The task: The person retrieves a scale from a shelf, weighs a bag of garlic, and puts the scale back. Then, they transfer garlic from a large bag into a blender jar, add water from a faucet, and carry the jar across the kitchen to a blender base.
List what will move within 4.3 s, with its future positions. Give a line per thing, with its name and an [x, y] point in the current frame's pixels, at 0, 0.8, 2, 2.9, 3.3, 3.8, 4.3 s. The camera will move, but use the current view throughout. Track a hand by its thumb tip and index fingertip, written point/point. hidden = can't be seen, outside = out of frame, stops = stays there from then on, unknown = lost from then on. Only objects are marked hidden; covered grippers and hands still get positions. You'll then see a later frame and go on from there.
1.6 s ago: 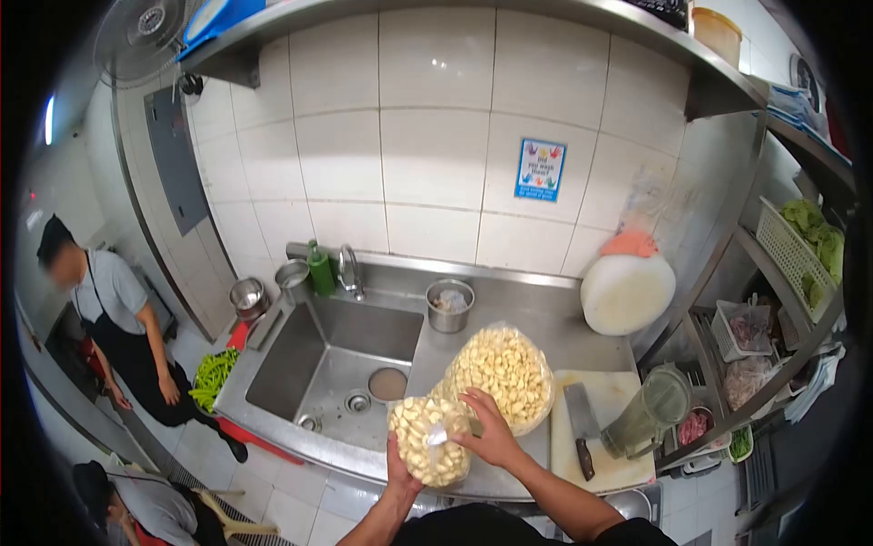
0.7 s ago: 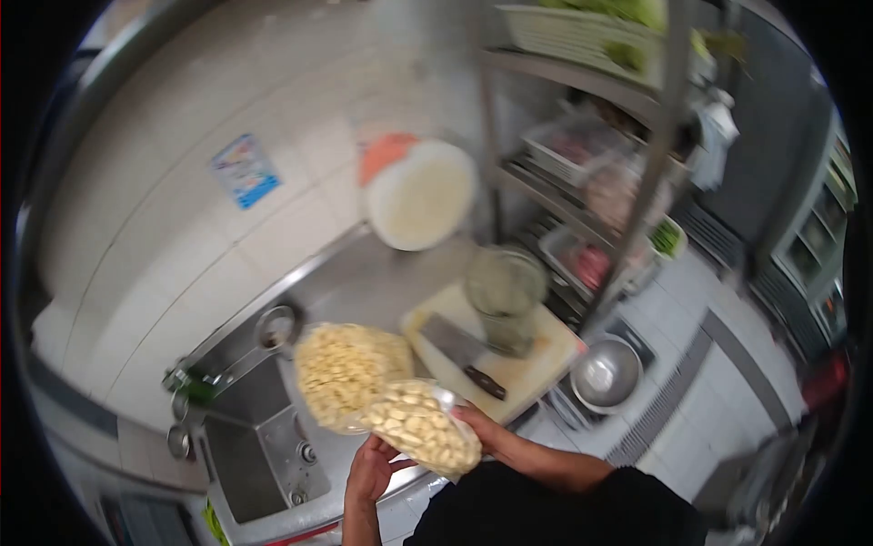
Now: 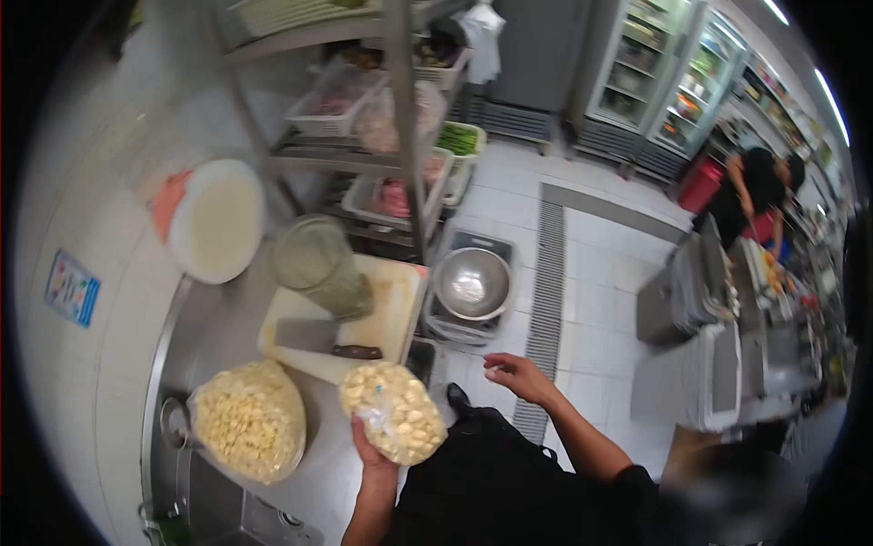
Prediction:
small clear bag of peeled garlic: [393, 411] [327, 360] [331, 378] stops
left hand: [351, 414]/[376, 386] [284, 430]/[280, 412] unknown
right hand: [488, 374]/[488, 353] [322, 361]/[313, 335] unknown

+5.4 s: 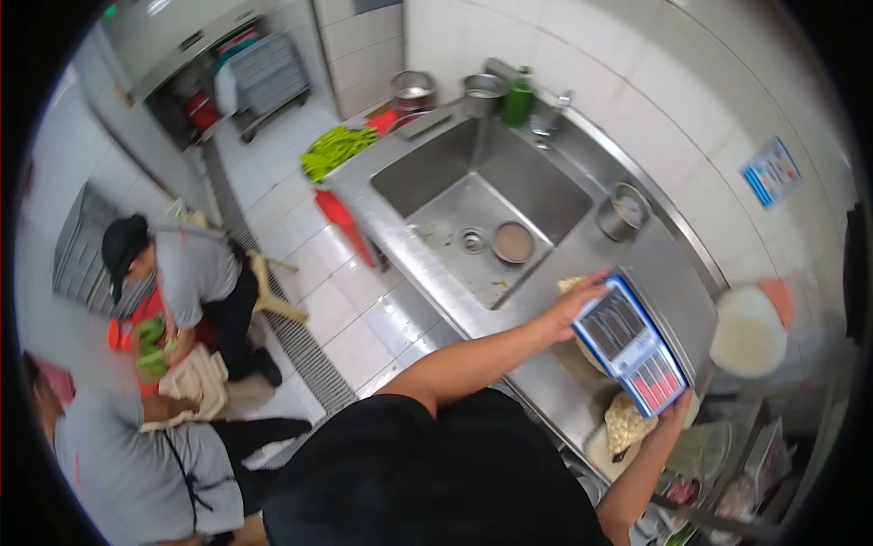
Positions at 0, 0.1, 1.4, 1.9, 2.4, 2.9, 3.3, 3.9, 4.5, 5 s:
blue digital scale with steel platform: [636, 341] [639, 342] [650, 323] stops
right hand: [689, 366]/[673, 357] [689, 367]/[674, 358] [685, 365]/[671, 356] [690, 363]/[676, 354] [701, 354]/[687, 348] [695, 355]/[678, 352] [693, 356]/[682, 349] [631, 436]/[630, 432] [642, 404]/[670, 413] [653, 424]/[667, 421]

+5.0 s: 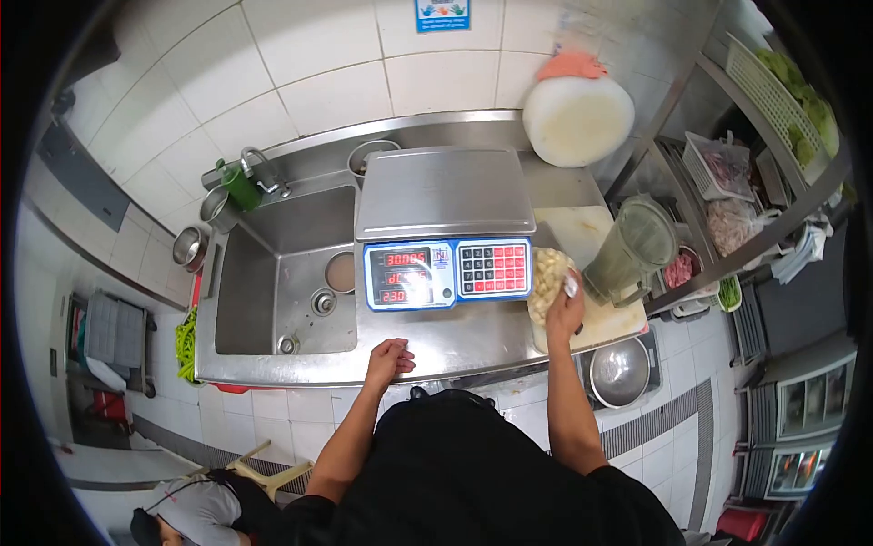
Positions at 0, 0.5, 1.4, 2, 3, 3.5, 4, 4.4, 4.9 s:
small clear bag of peeled garlic: [550, 284] [581, 304] [444, 174] [448, 171] [448, 171] [450, 171] [452, 174] [393, 267] [372, 362]
blue digital scale with steel platform: [445, 228] [445, 228] [445, 228] [445, 228] [445, 228] [445, 231] [445, 236] [388, 313] [379, 380]
left hand: [400, 340]/[407, 340] [400, 337]/[407, 339] [390, 340]/[398, 339] [394, 338]/[401, 336] [379, 329]/[388, 327] [351, 212]/[378, 218] [351, 220]/[372, 220] [266, 321]/[287, 308] [276, 415]/[289, 400]
right hand: [560, 282]/[569, 266] [609, 307]/[613, 292] [435, 149]/[448, 128] [466, 161]/[497, 105] [526, 159]/[533, 152] [540, 201]/[521, 210] [551, 202]/[524, 206] [495, 296]/[481, 275] [461, 372]/[457, 345]

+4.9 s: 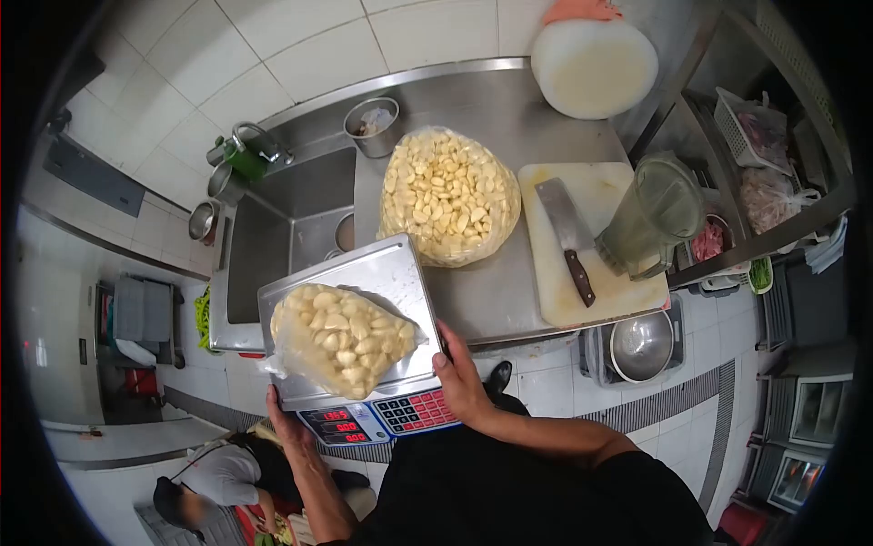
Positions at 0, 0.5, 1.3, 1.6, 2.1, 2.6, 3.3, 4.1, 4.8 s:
small clear bag of peeled garlic: [341, 339] [396, 338] [422, 277] [424, 253] [427, 216] [383, 223] [404, 229] stops
blue digital scale with steel platform: [362, 352] [397, 366] [413, 319] [415, 299] [422, 265] [422, 273] stops
large clear bag of peeled garlic: [447, 197] [447, 197] [440, 166] [439, 154] [439, 131] stops
left hand: [267, 385]/[281, 370] [307, 371]/[322, 364] [330, 316]/[346, 310] [335, 299]/[350, 291] [347, 268]/[358, 259] [399, 203]/[396, 183] [406, 195]/[408, 186] [402, 191]/[401, 193] [402, 189]/[404, 189]
right hand: [433, 353]/[438, 320] [468, 364]/[473, 342] [482, 320]/[489, 307] [485, 292]/[492, 282] [494, 249]/[500, 240] [422, 209]/[425, 191] [419, 196]/[424, 188] [415, 204]/[420, 197] [419, 205]/[419, 198]

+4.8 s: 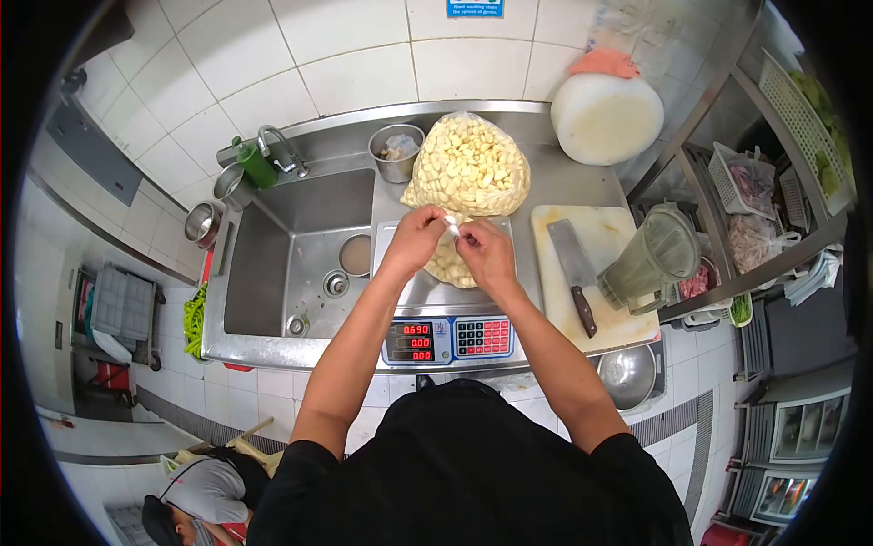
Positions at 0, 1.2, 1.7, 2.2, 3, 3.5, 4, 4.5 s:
left hand: [445, 218]/[447, 218] [451, 221]/[449, 210] [449, 218]/[458, 215] [441, 211]/[441, 204] [432, 217]/[436, 212] [436, 224]/[442, 203] [439, 215]/[438, 213] [409, 188]/[418, 192]
right hand: [461, 235]/[461, 229] [458, 229]/[464, 228] [457, 230]/[459, 221] [470, 225]/[471, 220] [493, 213]/[492, 204] [453, 223]/[452, 215] [464, 204]/[477, 208] [487, 186]/[488, 171]

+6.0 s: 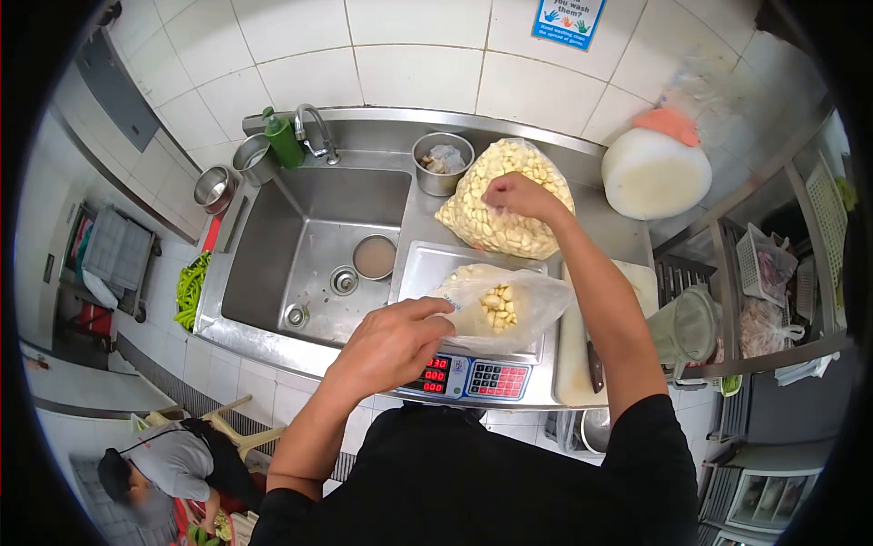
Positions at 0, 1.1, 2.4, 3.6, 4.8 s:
left hand: [435, 338]/[447, 331] [441, 325]/[455, 315] [463, 318]/[475, 297] [344, 355]/[347, 347] [500, 297]/[503, 275]
right hand: [492, 194]/[498, 200] [504, 224]/[505, 197] [493, 261]/[499, 254] [495, 191]/[499, 168] [487, 322]/[506, 263]

